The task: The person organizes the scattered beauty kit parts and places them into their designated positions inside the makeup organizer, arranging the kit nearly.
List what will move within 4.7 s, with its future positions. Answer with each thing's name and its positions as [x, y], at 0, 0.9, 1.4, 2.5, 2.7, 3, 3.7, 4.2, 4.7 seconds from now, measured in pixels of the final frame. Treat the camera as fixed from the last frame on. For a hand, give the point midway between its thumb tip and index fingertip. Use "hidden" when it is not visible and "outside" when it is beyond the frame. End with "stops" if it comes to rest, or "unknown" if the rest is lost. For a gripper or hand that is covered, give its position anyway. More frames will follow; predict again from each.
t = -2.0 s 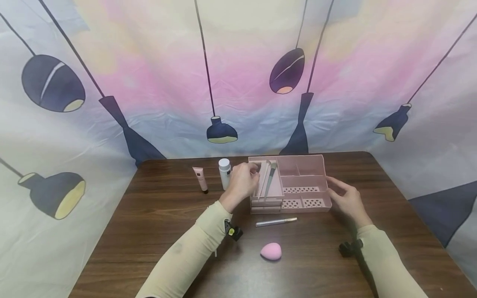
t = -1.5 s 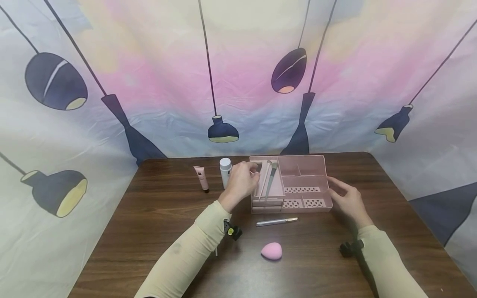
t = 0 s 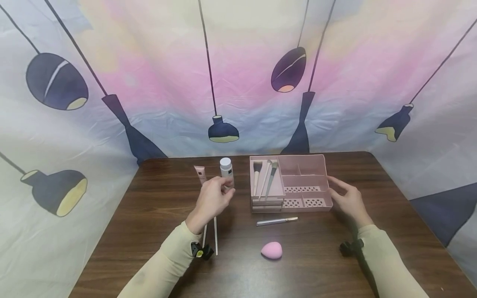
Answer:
slim white makeup brush: [205, 231] [205, 231] [205, 231] [205, 231] [205, 228] [206, 228] [203, 227] [207, 221] [217, 213]
left hand: [227, 186] [214, 198] [208, 205] [202, 217] [202, 217] [201, 218] [199, 218] [205, 210] [215, 203]

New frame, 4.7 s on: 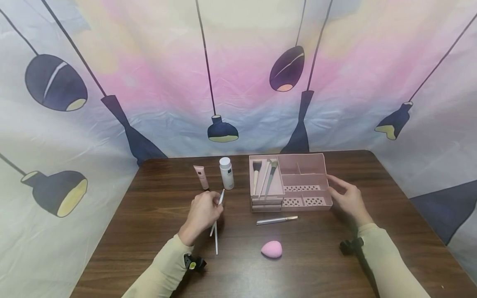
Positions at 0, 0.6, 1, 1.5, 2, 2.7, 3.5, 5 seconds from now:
slim white makeup brush: [217, 213] [230, 202] [236, 192] [246, 185] [252, 181] [259, 179] [262, 178] [264, 180]
left hand: [214, 202] [227, 193] [233, 182] [244, 175] [249, 170] [255, 169] [256, 167] [243, 178]

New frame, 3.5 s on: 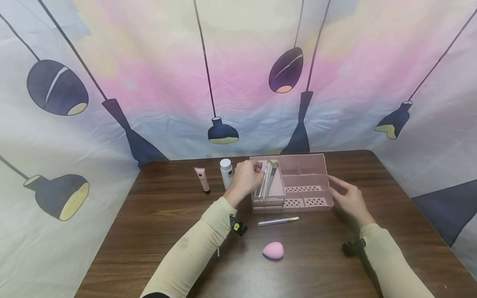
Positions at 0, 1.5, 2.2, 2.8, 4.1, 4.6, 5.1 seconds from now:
left hand: [257, 169] [244, 179] [229, 192] [219, 202] [218, 211] [220, 214] [220, 216]

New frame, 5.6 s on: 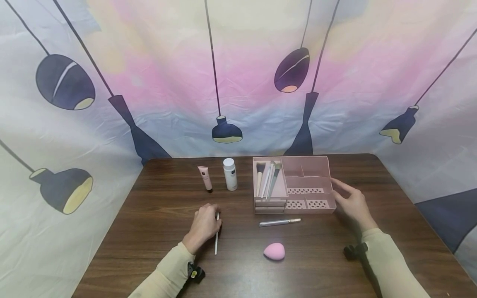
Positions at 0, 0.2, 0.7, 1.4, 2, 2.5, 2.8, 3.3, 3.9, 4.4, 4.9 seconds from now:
slim white makeup brush: [217, 232] [216, 231] [216, 229] [218, 223] [227, 214] [233, 203] [238, 198] [244, 189] [250, 180] [261, 177] [265, 180]
left hand: [214, 217] [213, 217] [213, 213] [216, 208] [225, 199] [231, 189] [235, 184] [242, 173] [248, 166] [256, 160] [254, 163]

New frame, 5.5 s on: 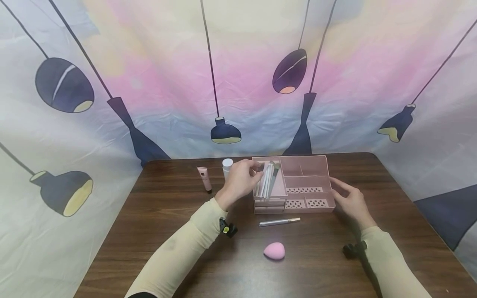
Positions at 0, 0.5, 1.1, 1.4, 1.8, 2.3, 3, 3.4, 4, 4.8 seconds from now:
silver-handled makeup brush with tan bristles: [279, 222] [279, 222] [279, 222] [279, 222] [279, 222] [279, 222] [279, 222] [279, 220] [280, 224] [290, 223]
left hand: [256, 169] [262, 179] [269, 195] [270, 204] [269, 211] [267, 221] [264, 223] [264, 225] [262, 227] [270, 226]

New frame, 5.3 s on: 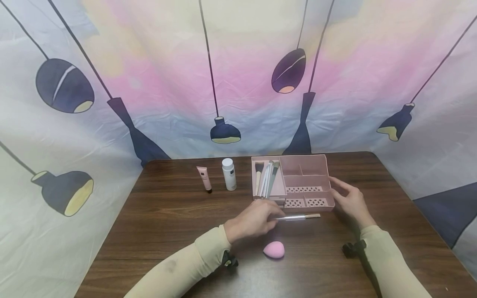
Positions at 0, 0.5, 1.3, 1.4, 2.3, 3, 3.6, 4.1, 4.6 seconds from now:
silver-handled makeup brush with tan bristles: [297, 218] [305, 214] [309, 196] [308, 193] [308, 186] [308, 183] [306, 179] [303, 190] [303, 190]
left hand: [276, 220] [282, 217] [285, 199] [284, 195] [287, 186] [289, 182] [286, 180] [287, 177] [290, 177]

